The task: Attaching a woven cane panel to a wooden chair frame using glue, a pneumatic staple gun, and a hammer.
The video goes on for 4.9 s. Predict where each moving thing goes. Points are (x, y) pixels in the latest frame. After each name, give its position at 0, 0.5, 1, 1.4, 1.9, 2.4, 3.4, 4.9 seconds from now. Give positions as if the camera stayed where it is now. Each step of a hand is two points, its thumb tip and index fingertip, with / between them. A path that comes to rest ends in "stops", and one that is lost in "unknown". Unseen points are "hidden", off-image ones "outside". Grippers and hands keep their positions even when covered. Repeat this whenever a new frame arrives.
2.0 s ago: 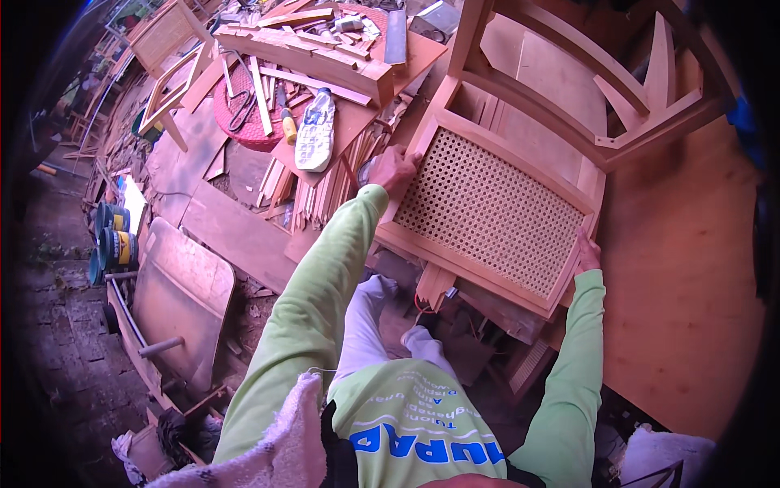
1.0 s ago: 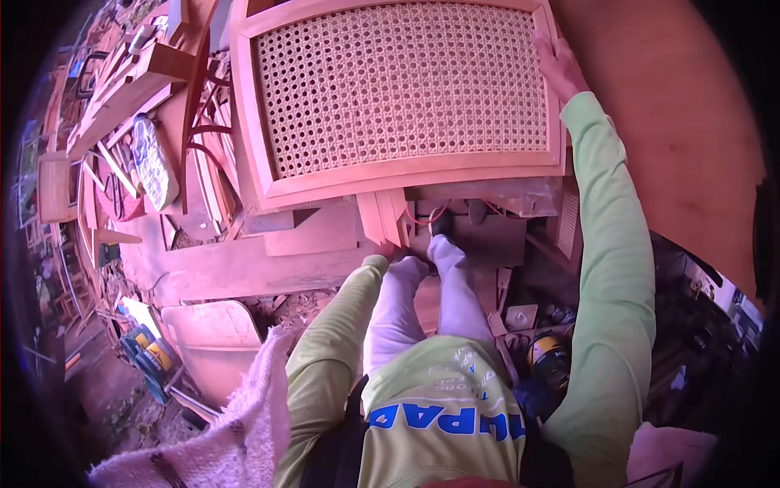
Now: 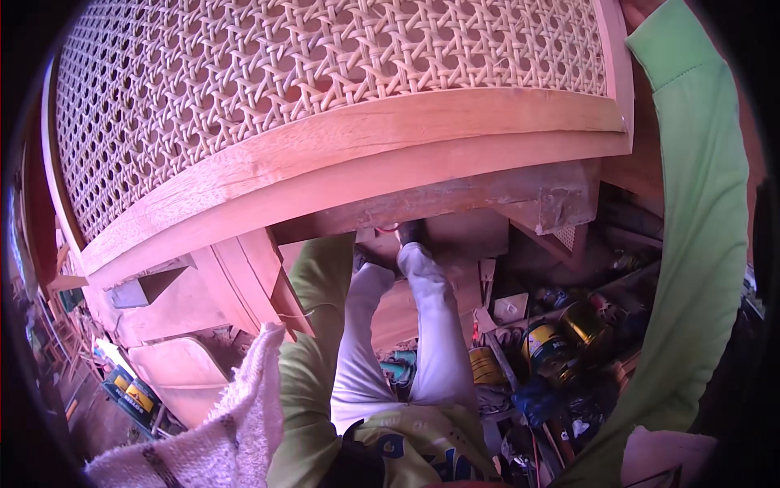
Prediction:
teal and silver pneumatic staple gun: hidden (366, 212) (253, 367) (130, 477) hidden hidden hidden hidden
left hand: (377, 176)/(368, 179) (355, 227)/(360, 233) (253, 374)/(263, 375) outside/(144, 474) unknown

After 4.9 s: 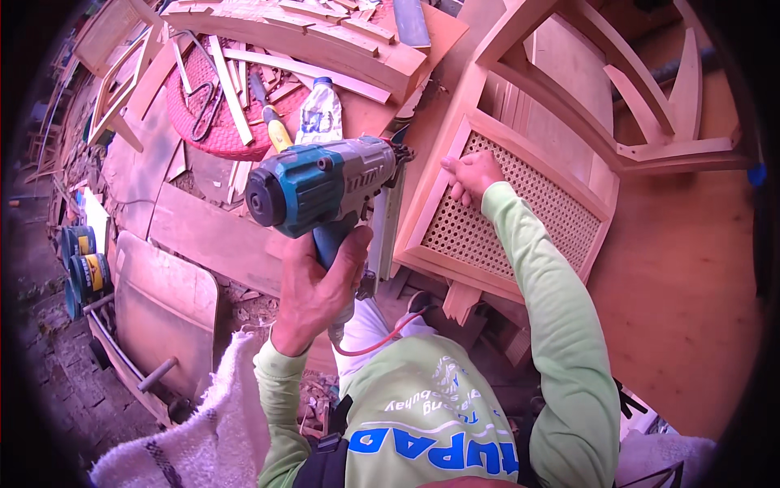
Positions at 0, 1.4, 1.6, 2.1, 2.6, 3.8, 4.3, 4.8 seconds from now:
teal and silver pneumatic staple gun: (339, 198) (436, 107) (441, 113) (459, 110) (472, 114) (459, 114) (467, 115) (473, 116)
left hand: (365, 232)/(359, 242) (447, 150)/(426, 145) (447, 150)/(425, 165) (463, 150)/(443, 133) (471, 151)/(453, 133) (465, 153)/(449, 129) (471, 151)/(453, 124) (472, 156)/(456, 127)
right hand: (442, 163)/(451, 184) (430, 150)/(437, 171) (424, 160)/(432, 179) (429, 163)/(428, 170) (425, 163)/(425, 168) (422, 162)/(421, 168) (418, 158)/(419, 160) (414, 156)/(419, 163)

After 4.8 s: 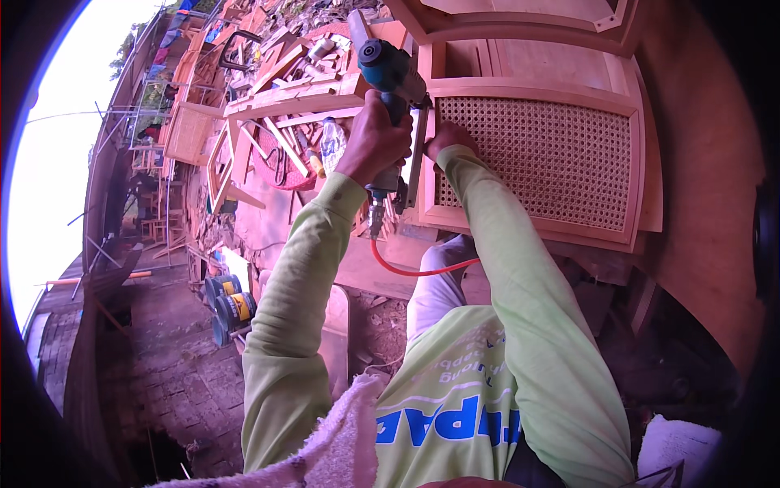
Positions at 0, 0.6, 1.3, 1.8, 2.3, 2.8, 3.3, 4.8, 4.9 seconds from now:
teal and silver pneumatic staple gun: (395, 91) (404, 88) (370, 104) (345, 191) (352, 181) (394, 96) (406, 91) (337, 175) (332, 203)
left hand: (410, 119)/(391, 106) (413, 122)/(392, 110) (392, 128)/(375, 117) (365, 206)/(358, 202) (374, 200)/(366, 189) (417, 117)/(401, 111) (428, 112)/(409, 105) (365, 183)/(355, 179) (357, 211)/(349, 206)
right hand: (427, 137)/(438, 141) (424, 140)/(438, 143) (431, 139)/(444, 147) (480, 82)/(508, 76) (479, 85)/(511, 88) (467, 88)/(501, 79) stops

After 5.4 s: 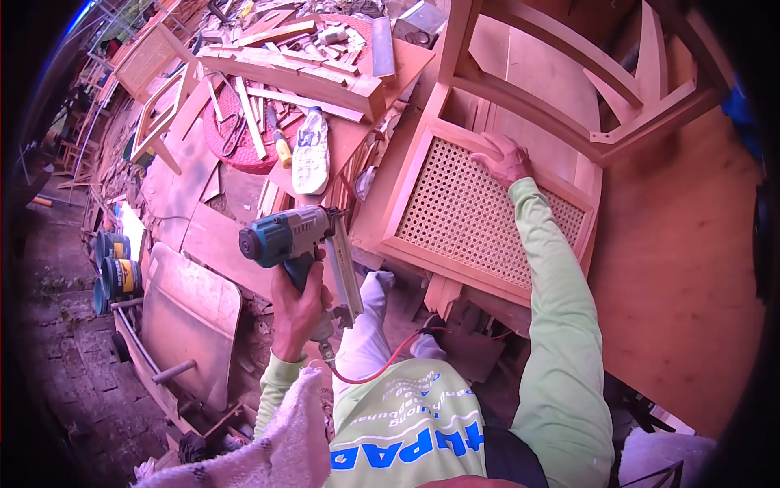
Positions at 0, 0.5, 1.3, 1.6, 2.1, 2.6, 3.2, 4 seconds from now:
teal and silver pneumatic staple gun: (302, 246) (306, 246) (308, 252) (300, 254) (338, 244) (332, 242) (324, 257) (457, 213)
left hand: (318, 264)/(308, 251) (325, 265)/(317, 249) (330, 272)/(319, 255) (324, 270)/(314, 253) (351, 270)/(341, 252) (346, 269)/(336, 252) (339, 281)/(328, 265) (457, 246)/(448, 220)
right hand: (471, 157)/(484, 133) (473, 155)/(483, 132) (472, 158)/(484, 140) (471, 155)/(487, 139) (529, 147)/(528, 165) (546, 150)/(553, 151) (576, 234)/(571, 230) (560, 225)/(557, 226)

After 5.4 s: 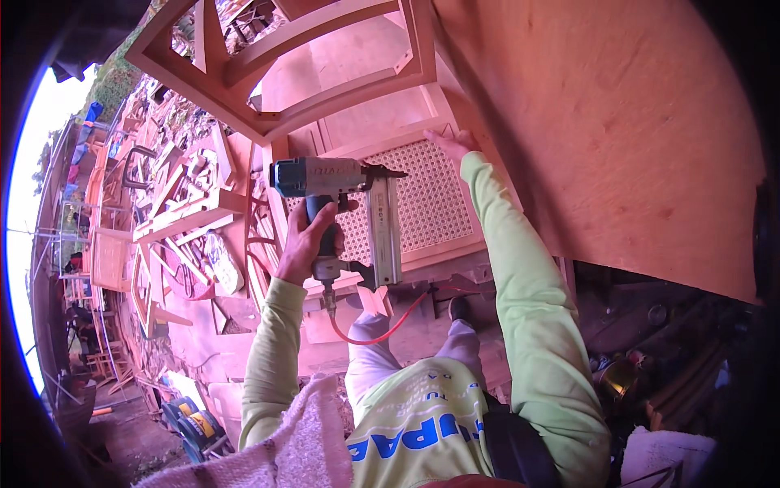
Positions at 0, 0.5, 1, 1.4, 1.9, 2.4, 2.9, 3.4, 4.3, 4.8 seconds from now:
teal and silver pneumatic staple gun: (331, 198) (328, 218) (329, 224) (332, 223) (340, 222) (340, 222) (340, 222) (335, 223) (253, 183) (387, 72)
left hand: (334, 203)/(334, 199) (328, 228)/(330, 221) (332, 225)/(326, 234) (328, 222)/(310, 228) (383, 156)/(382, 142) (382, 151)/(375, 148) (324, 185)/(307, 159) (340, 249)/(329, 245) (264, 227)/(258, 191) (374, 105)/(381, 77)
right hand: (426, 134)/(448, 141) (427, 137)/(463, 138) (452, 159)/(466, 148) (372, 134)/(386, 132) (385, 119)/(395, 133) (389, 121)/(397, 135) (389, 118)/(398, 133) (389, 118)/(399, 132) (374, 123)/(387, 141) (374, 140)/(384, 140)

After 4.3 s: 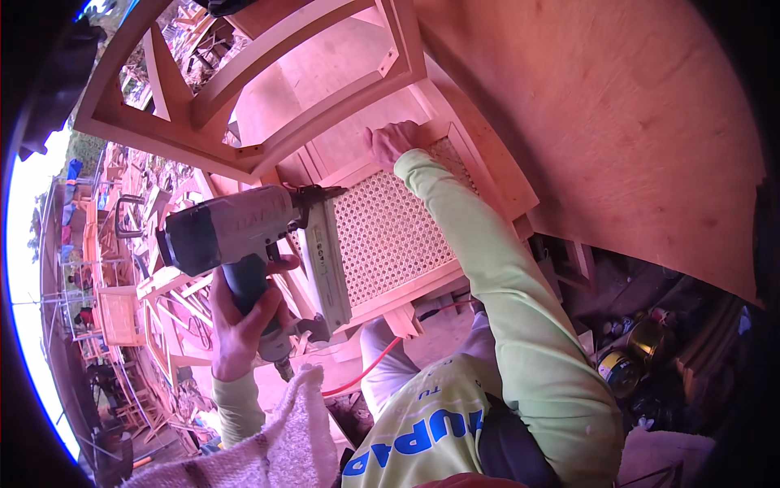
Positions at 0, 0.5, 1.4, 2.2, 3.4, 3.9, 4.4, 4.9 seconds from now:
teal and silver pneumatic staple gun: (249, 244) (378, 81) (433, 99) (452, 107) (461, 112) (392, 76) (301, 241) (366, 235)
left hand: (273, 289)/(256, 247) (372, 124)/(371, 88) (414, 131)/(414, 99) (426, 130)/(441, 94) (429, 137)/(439, 110) (373, 132)/(372, 85) (330, 264)/(308, 243) (387, 262)/(366, 237)
right hand: (363, 133)/(380, 151) (365, 151)/(376, 149) (385, 172)/(392, 169) (368, 151)/(377, 149) (365, 147)/(372, 139) (365, 140)/(373, 136) (462, 163)/(471, 167) (451, 165)/(467, 163)

